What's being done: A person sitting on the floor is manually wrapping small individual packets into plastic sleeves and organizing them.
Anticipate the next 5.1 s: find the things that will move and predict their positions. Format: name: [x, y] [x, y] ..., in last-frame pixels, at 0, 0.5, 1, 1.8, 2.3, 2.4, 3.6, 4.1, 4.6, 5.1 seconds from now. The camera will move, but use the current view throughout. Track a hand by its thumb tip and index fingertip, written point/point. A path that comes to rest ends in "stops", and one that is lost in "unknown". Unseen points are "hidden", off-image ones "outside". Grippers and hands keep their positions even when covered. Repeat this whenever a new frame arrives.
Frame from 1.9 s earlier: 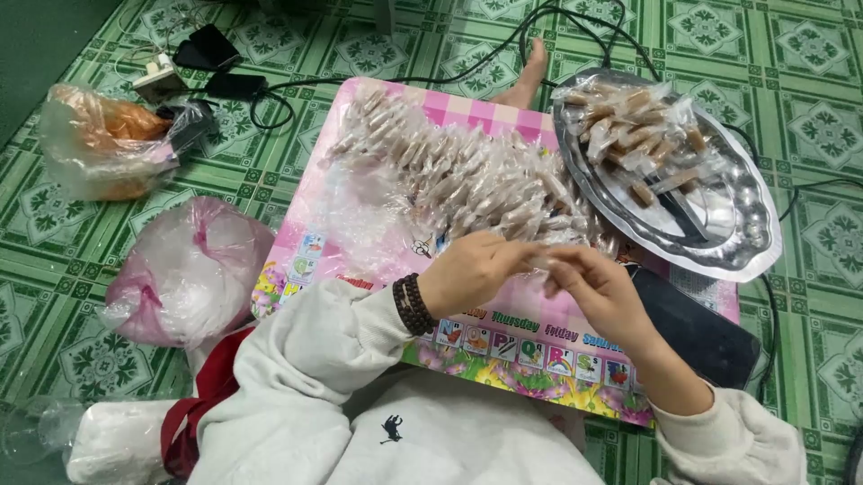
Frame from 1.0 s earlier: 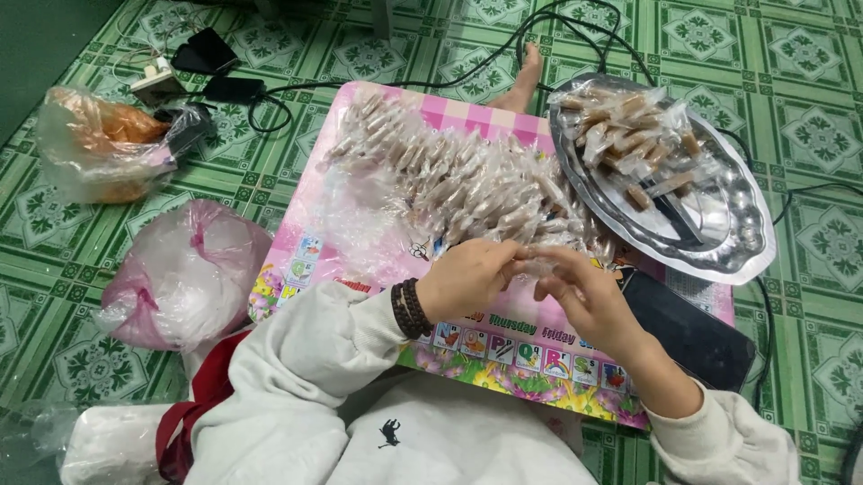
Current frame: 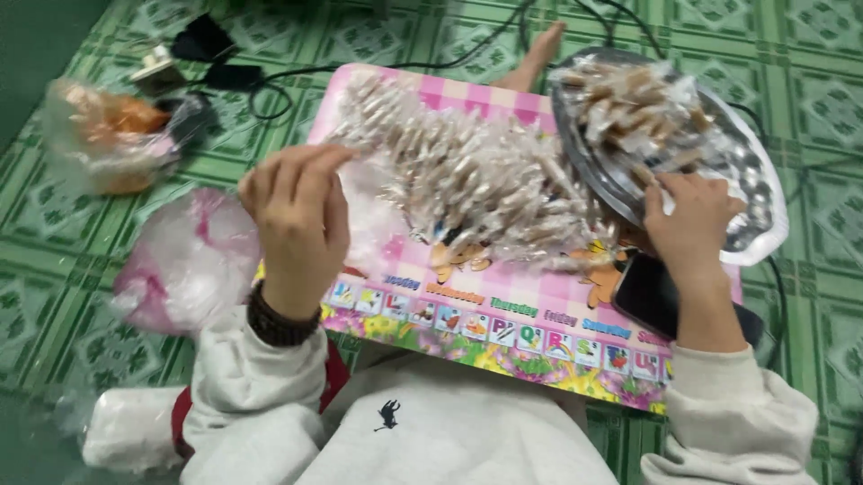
brown candy stick in clear wrap: [645, 176] [647, 176] [660, 172] [515, 278] [506, 278] [507, 279] [515, 264] [531, 254] [514, 255] [521, 278]
clear plastic wrapper sheet: hidden hidden [375, 210] [509, 292] [500, 289] [502, 290] [507, 263] [524, 256] [507, 257] [514, 283]
left hand: [335, 180]/[353, 152] [364, 232]/[364, 193] [365, 201]/[365, 201] [498, 324]/[505, 320] [484, 294]/[493, 272] [489, 292]/[498, 273] [504, 252]/[494, 225] [510, 264]/[520, 256] [505, 266]/[507, 240] [509, 285]/[523, 272]
right hand: [651, 191]/[657, 179] [648, 183]/[680, 146] [661, 180]/[666, 156] [525, 290]/[522, 281] [526, 300]/[519, 290] [525, 300]/[517, 290] [533, 273]/[522, 261] [525, 263]/[519, 229] [520, 276]/[514, 251] [526, 297]/[523, 290]

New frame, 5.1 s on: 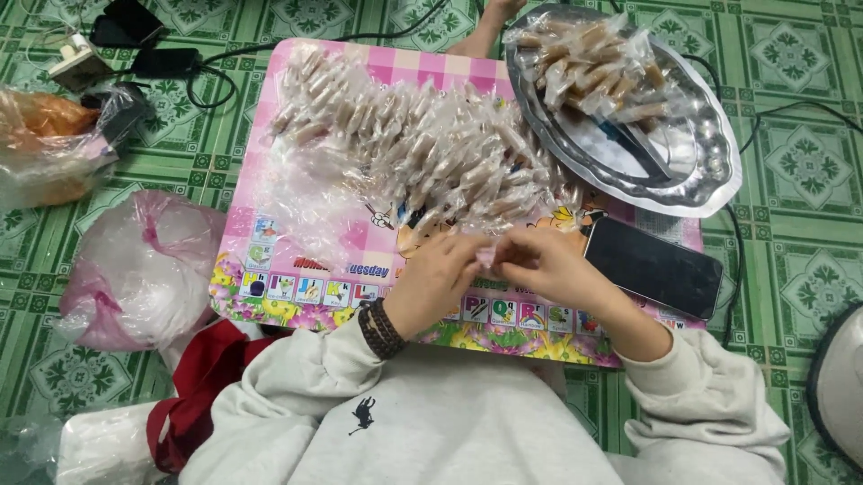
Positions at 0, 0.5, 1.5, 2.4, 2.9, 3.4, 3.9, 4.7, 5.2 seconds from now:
brown candy stick in clear wrap: [487, 256] [487, 277] [478, 268] [474, 256] [471, 258] [491, 250] [509, 219] stops
clear plastic wrapper sheet: [485, 259] [484, 273] [477, 264] [474, 256] [471, 258] [491, 250] [509, 219] stops
left hand: [480, 261]/[493, 247] [477, 280]/[476, 265] [464, 263]/[472, 255] [464, 251]/[465, 258] [464, 260]/[464, 248] [474, 262]/[468, 263] [505, 224]/[509, 186] [515, 253]/[506, 213] [507, 232]/[502, 250]
right hand: [499, 271]/[495, 265] [494, 298]/[489, 271] [489, 269]/[485, 265] [483, 264]/[478, 257] [477, 273]/[478, 251] [504, 270]/[487, 241] [516, 227]/[504, 203] [523, 227]/[512, 225] [525, 235]/[510, 223]

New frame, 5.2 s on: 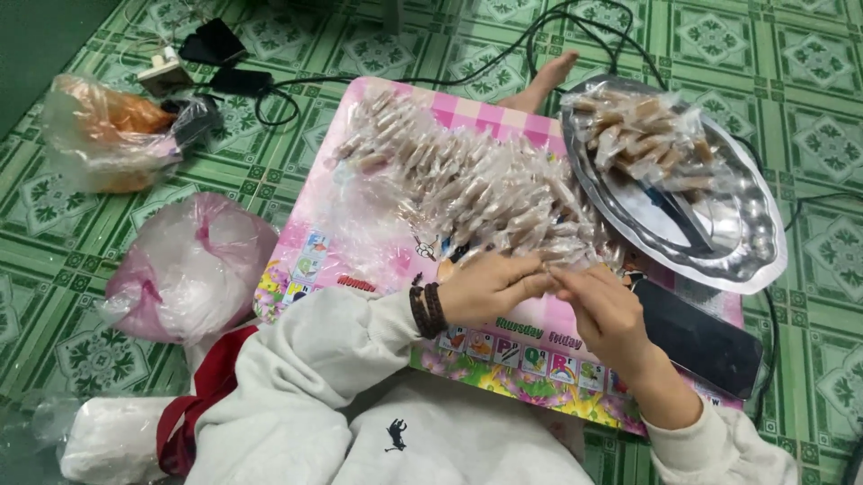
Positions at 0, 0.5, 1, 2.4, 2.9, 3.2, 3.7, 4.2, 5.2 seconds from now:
left hand: [547, 278]/[537, 294] [551, 288]/[537, 264] [538, 268]/[554, 247] [498, 189]/[500, 186] [521, 241]/[538, 236] [541, 269]/[549, 246] [539, 281]/[548, 242] [534, 276]/[540, 220] [537, 278]/[531, 211]
right hand: [561, 283]/[548, 270] [569, 269]/[551, 295] [573, 264]/[558, 265] [571, 262]/[560, 252] [561, 273]/[562, 247] [552, 289]/[551, 253] [557, 286]/[552, 259] [547, 284]/[553, 255] [547, 281]/[554, 252]

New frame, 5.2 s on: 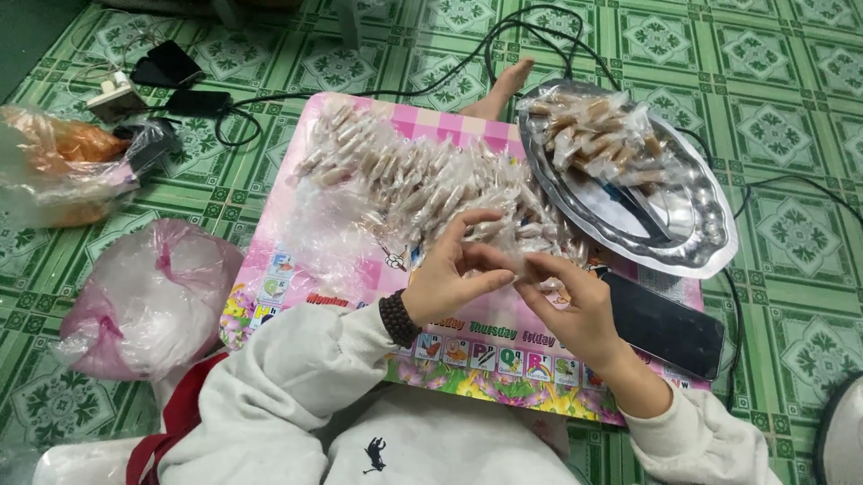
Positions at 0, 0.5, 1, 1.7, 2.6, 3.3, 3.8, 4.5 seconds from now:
brown candy stick in clear wrap: [515, 264] [519, 267] [516, 268] [517, 274] [513, 284] [515, 279] [512, 269] [525, 295]
clear plastic wrapper sheet: [515, 264] [519, 267] [516, 268] [517, 274] [513, 284] [515, 279] [512, 269] [525, 295]
left hand: [509, 282]/[499, 216] [511, 275]/[517, 260] [512, 271]/[508, 220] [516, 282]/[509, 267] [517, 277]/[512, 272] [502, 260]/[506, 244] [500, 258]/[502, 247] [506, 287]/[509, 281]
right hand: [519, 284]/[524, 255] [513, 290]/[519, 257] [516, 295]/[518, 259] [520, 297]/[507, 271] [515, 304]/[501, 281] [526, 303]/[525, 270] [527, 290]/[519, 259] [536, 302]/[525, 324]

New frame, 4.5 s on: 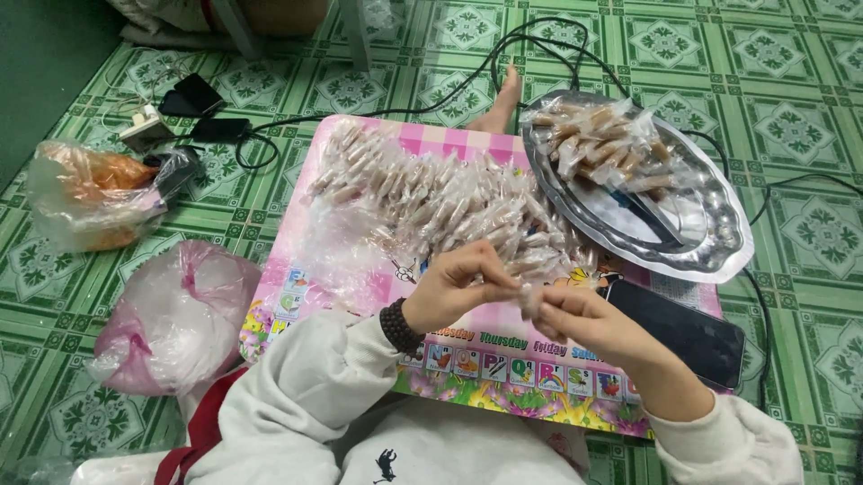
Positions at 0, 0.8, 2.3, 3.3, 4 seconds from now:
brown candy stick in clear wrap: [530, 299] [516, 276] [504, 288] [503, 279] [509, 285]
clear plastic wrapper sheet: [530, 299] [516, 276] [504, 288] [503, 279] [509, 285]
left hand: [510, 292]/[513, 286] [499, 262]/[501, 265] [492, 265]/[491, 273] [488, 263]/[484, 272] [495, 272]/[491, 279]
right hand: [543, 305]/[533, 327] [533, 284]/[519, 263] [513, 307]/[503, 277] [510, 295]/[502, 272] [515, 305]/[508, 265]

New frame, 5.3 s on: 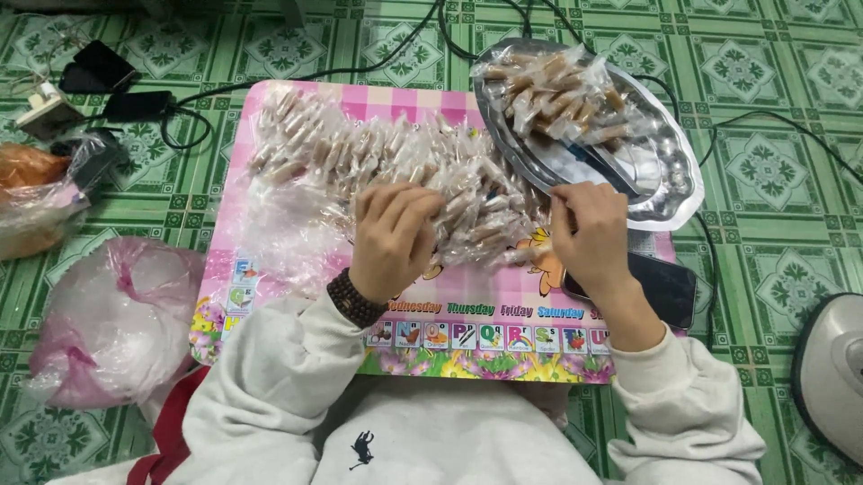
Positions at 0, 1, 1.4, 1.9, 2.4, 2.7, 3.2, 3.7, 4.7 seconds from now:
brown candy stick in clear wrap: hidden [586, 128] [544, 190] [483, 248] [490, 245] [490, 243] [480, 248] [479, 246] [479, 253]
left hand: [424, 214]/[448, 200] [473, 261]/[493, 261] [478, 258]/[481, 223] [458, 243]/[470, 243] [470, 241]/[468, 238] [492, 267]/[484, 246] [478, 254]/[484, 242] [483, 258]/[487, 239] [300, 194]/[287, 183]
right hand: [555, 196]/[549, 194] [602, 125]/[601, 118] [556, 178]/[548, 173] [509, 239]/[493, 237] [510, 231]/[499, 227] [515, 234]/[508, 226] [566, 221]/[567, 223] [492, 247]/[489, 231] [484, 268]/[479, 255]

